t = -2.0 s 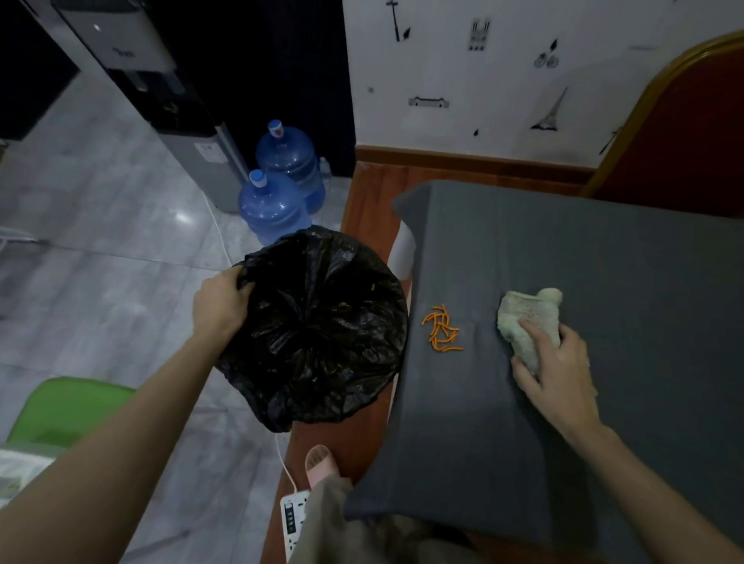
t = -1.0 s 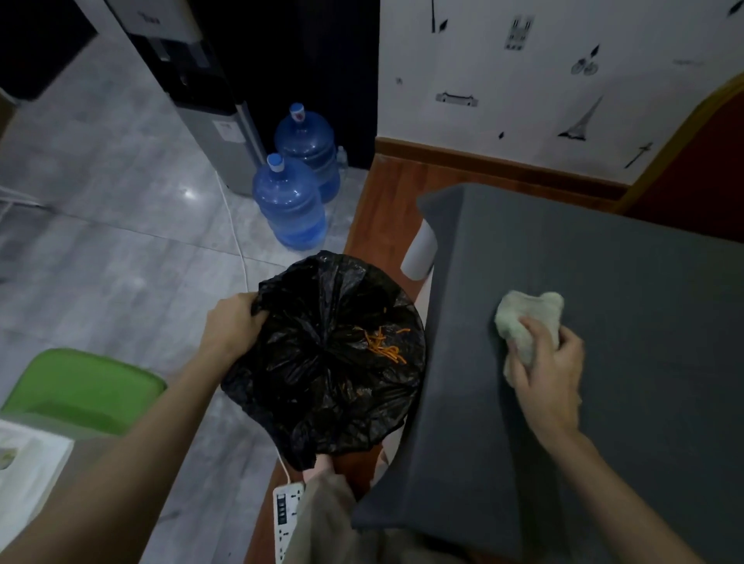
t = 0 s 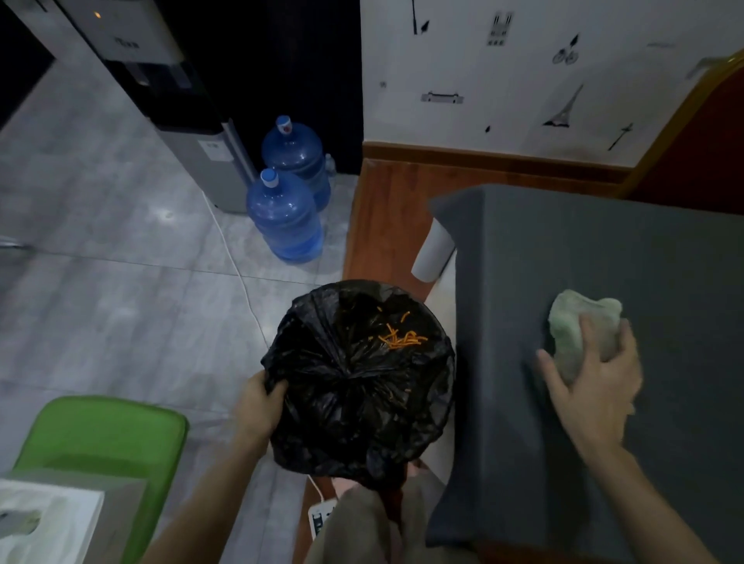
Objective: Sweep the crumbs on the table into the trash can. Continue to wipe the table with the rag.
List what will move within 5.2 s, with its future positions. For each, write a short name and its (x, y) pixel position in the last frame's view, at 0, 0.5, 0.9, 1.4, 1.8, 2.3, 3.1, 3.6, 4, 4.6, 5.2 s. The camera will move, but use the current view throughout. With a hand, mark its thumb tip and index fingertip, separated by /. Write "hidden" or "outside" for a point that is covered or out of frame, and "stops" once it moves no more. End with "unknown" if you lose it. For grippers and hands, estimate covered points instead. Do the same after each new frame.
trash can with black bag: (360, 379) (355, 370) (367, 358) (373, 358) (371, 353) (371, 353) (371, 353) (371, 353) (371, 353) hidden hidden
pale green rag: (584, 331) (584, 347) (584, 347) (584, 347) (584, 347) (584, 347) (557, 347) (722, 359) (580, 371) outside outside
orange crumbs: (401, 338) (369, 328) (382, 332) (388, 333) (389, 332) (389, 332) (389, 332) (389, 332) (389, 332) hidden hidden
left hand: (285, 382)/(284, 379) (313, 402)/(303, 393) (330, 377)/(326, 366) (341, 371)/(334, 364) (345, 345)/(347, 340) (430, 363)/(434, 357) (498, 383)/(489, 345) (520, 391)/(516, 360) (541, 407)/(519, 376) (708, 407)/(679, 372) (723, 410)/(690, 371)
right hand: (546, 349)/(584, 321) (403, 397)/(426, 361) (394, 383)/(411, 369) (398, 382)/(417, 371) (395, 354)/(403, 334) (504, 409)/(496, 384) (564, 372)/(554, 348) (720, 388)/(739, 359) (600, 403)/(591, 372) outside outside

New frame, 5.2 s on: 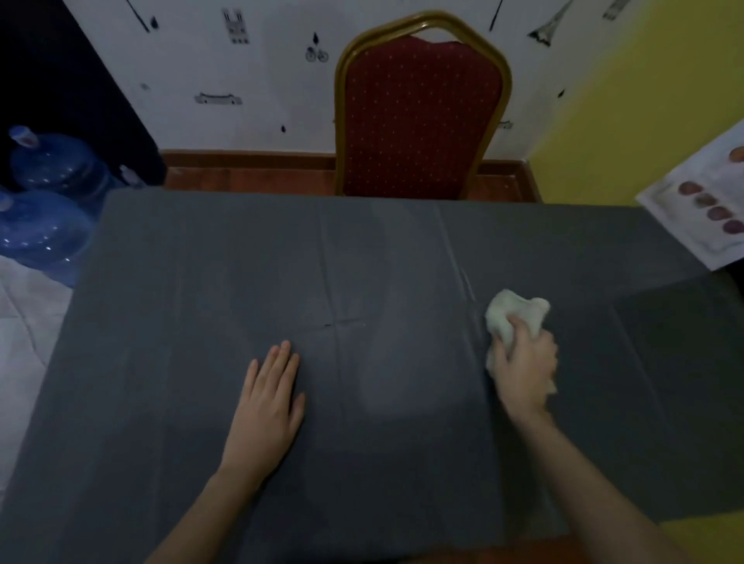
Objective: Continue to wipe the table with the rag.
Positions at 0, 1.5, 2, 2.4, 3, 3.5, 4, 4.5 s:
pale green rag: (515, 326) (512, 391) (490, 351) (551, 300) (393, 343) (423, 279) (597, 333) (602, 394)
left hand: (300, 393)/(293, 358) (360, 387)/(359, 359) (413, 374)/(407, 350) (362, 350)/(346, 331) (303, 320)/(296, 300) (305, 320)/(296, 300) (449, 355)/(432, 333) (505, 379)/(491, 350)
right hand: (500, 344)/(512, 323) (515, 423)/(514, 392) (489, 384)/(489, 349) (552, 321)/(557, 297) (410, 370)/(390, 340) (413, 303)/(420, 273) (593, 356)/(604, 330) (621, 429)/(615, 392)

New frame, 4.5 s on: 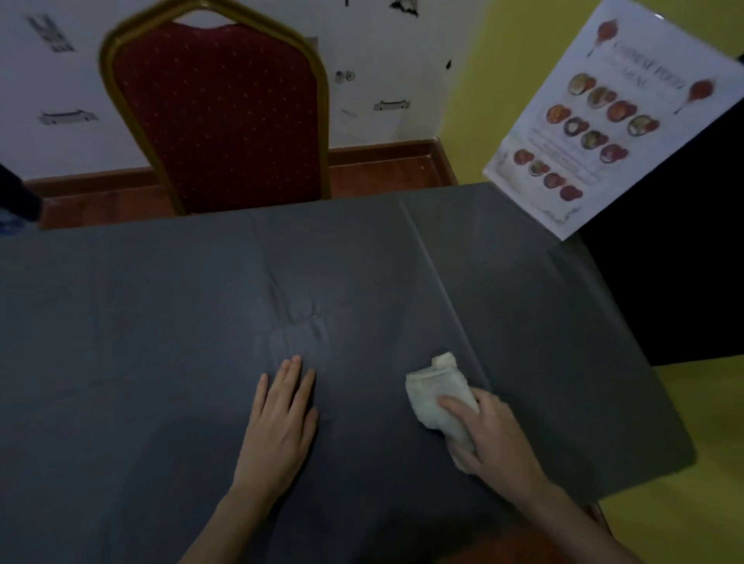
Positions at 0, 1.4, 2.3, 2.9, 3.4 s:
pale green rag: (442, 399) (351, 312) (381, 349) (385, 404) (594, 405)
left hand: (313, 408)/(308, 374) (172, 439)/(164, 400) (211, 439)/(175, 407) (382, 406)/(352, 385) (574, 407)/(561, 383)
right hand: (450, 440)/(441, 399) (342, 338)/(353, 310) (373, 376)/(379, 342) (403, 445)/(404, 393) (601, 444)/(615, 410)

